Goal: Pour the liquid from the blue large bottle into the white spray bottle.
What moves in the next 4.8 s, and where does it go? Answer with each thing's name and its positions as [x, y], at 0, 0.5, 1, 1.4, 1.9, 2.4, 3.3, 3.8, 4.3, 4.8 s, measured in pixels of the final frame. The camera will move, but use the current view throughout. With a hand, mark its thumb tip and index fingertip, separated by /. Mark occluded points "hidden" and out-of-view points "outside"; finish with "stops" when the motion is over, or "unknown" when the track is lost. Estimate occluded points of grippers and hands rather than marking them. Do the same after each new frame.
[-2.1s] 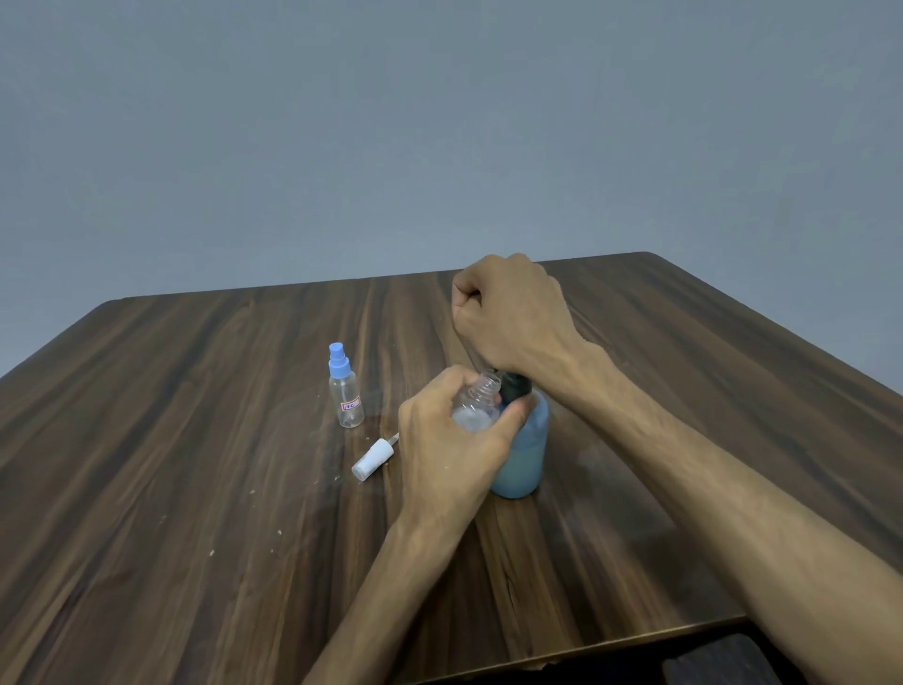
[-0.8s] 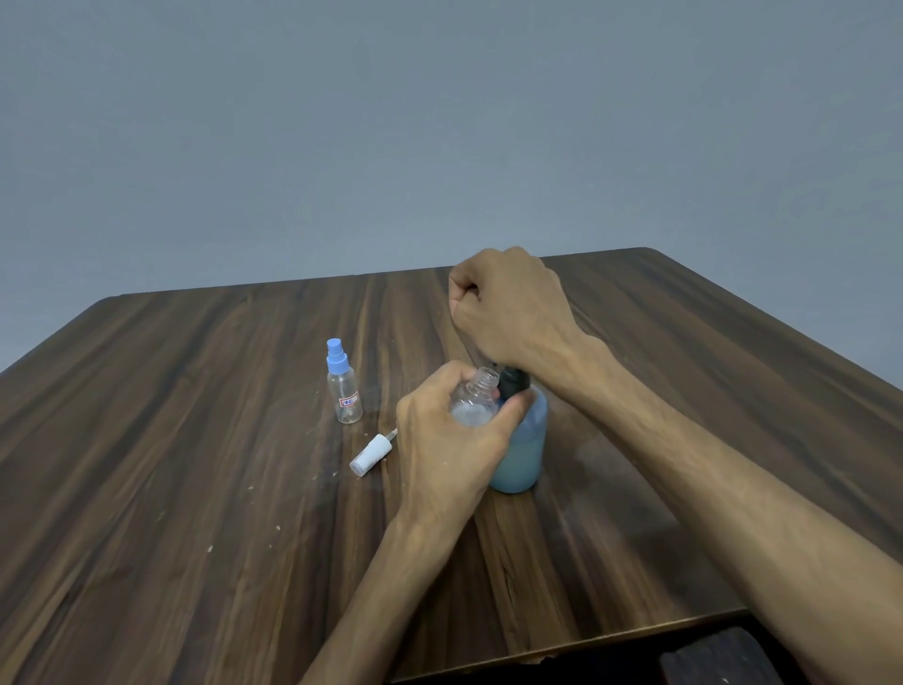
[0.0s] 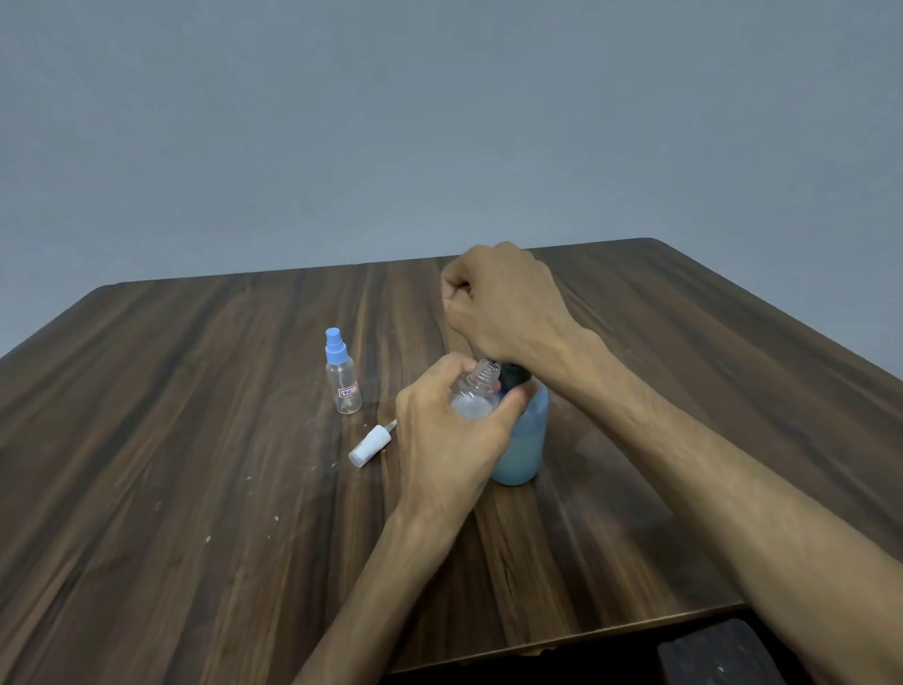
right hand: [475, 297]/[464, 309] [475, 290]/[466, 300] [475, 303]/[467, 317] [477, 302]/[469, 315] [474, 308]/[472, 327] [478, 292]/[470, 307] [479, 295]/[466, 308] [476, 310]/[465, 329] [482, 299]/[471, 314] [466, 307]/[455, 327]

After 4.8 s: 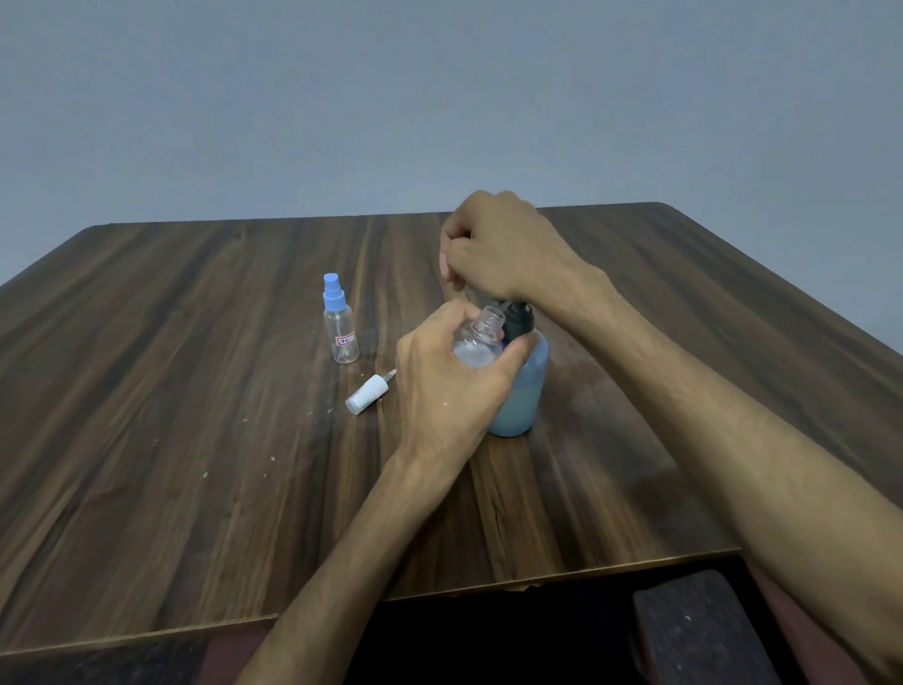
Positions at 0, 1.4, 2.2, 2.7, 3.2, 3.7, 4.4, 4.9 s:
right hand: [469, 256]/[457, 278] [477, 246]/[480, 267] [474, 259]/[479, 274] [477, 245]/[479, 267] [477, 251]/[480, 269] [473, 256]/[469, 274] stops

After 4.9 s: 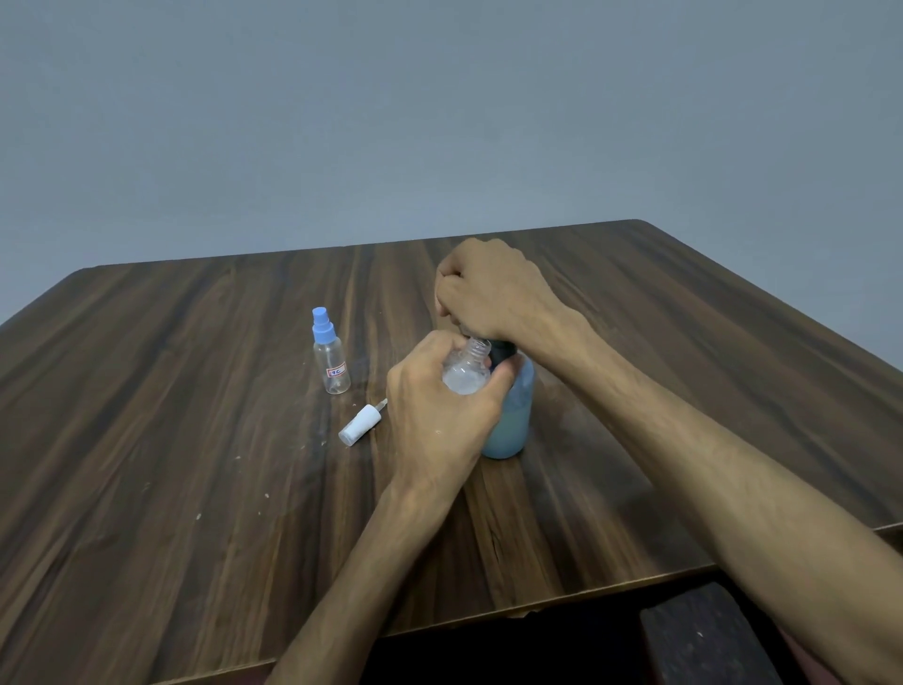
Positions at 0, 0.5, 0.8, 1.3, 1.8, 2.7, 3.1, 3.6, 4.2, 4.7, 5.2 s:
right hand: [457, 280]/[455, 297] [457, 273]/[455, 292] [456, 275]/[452, 295] [452, 288]/[451, 310] [454, 287]/[451, 310] [456, 280]/[456, 300] [458, 280]/[455, 301] [459, 287]/[457, 308] [458, 290]/[456, 307] [462, 270]/[453, 293] [452, 300]/[436, 336]

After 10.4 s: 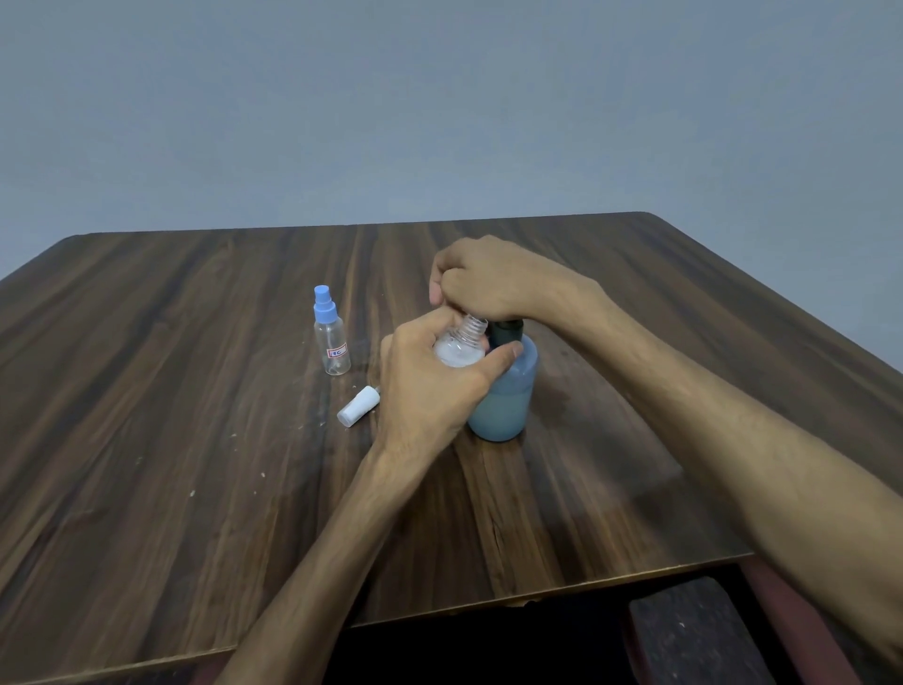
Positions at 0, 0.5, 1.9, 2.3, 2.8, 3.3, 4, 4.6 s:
right hand: [454, 278]/[443, 300] [454, 267]/[439, 295] [459, 263]/[454, 276] [465, 243]/[459, 258] [458, 261]/[449, 276] [459, 264]/[448, 280] [459, 256]/[445, 274] [460, 247]/[446, 264]

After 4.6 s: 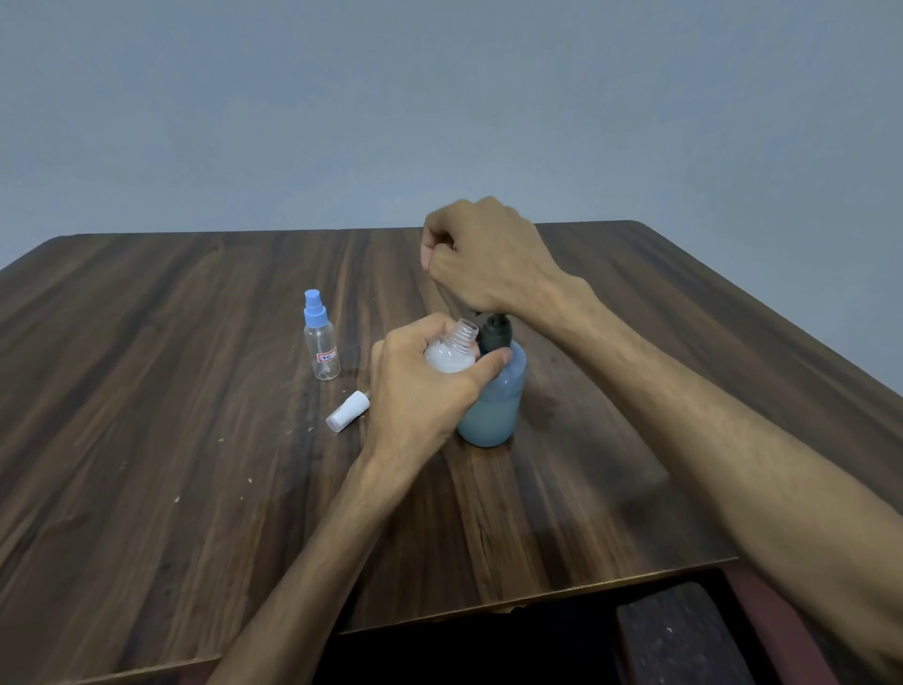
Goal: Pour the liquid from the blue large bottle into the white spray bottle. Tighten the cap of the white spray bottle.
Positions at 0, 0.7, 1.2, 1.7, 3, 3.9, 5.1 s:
clear plastic spray bottle body: [447, 359] [446, 361] [448, 358] [448, 361] [448, 360] [418, 362] [435, 338]
large blue pump bottle: [491, 387] [491, 388] [491, 387] [491, 388] [492, 388] [490, 381] [486, 357]
left hand: [501, 348]/[469, 361] [504, 347]/[467, 362] [502, 346]/[466, 360] [500, 348]/[465, 362] [500, 347]/[466, 362] [425, 333]/[449, 337] [456, 351]/[451, 294]
right hand: [450, 254]/[437, 270] [448, 272]/[441, 285] [453, 256]/[446, 269] [453, 255]/[448, 267] [459, 264]/[452, 277] [461, 416]/[483, 350] [455, 244]/[438, 265]

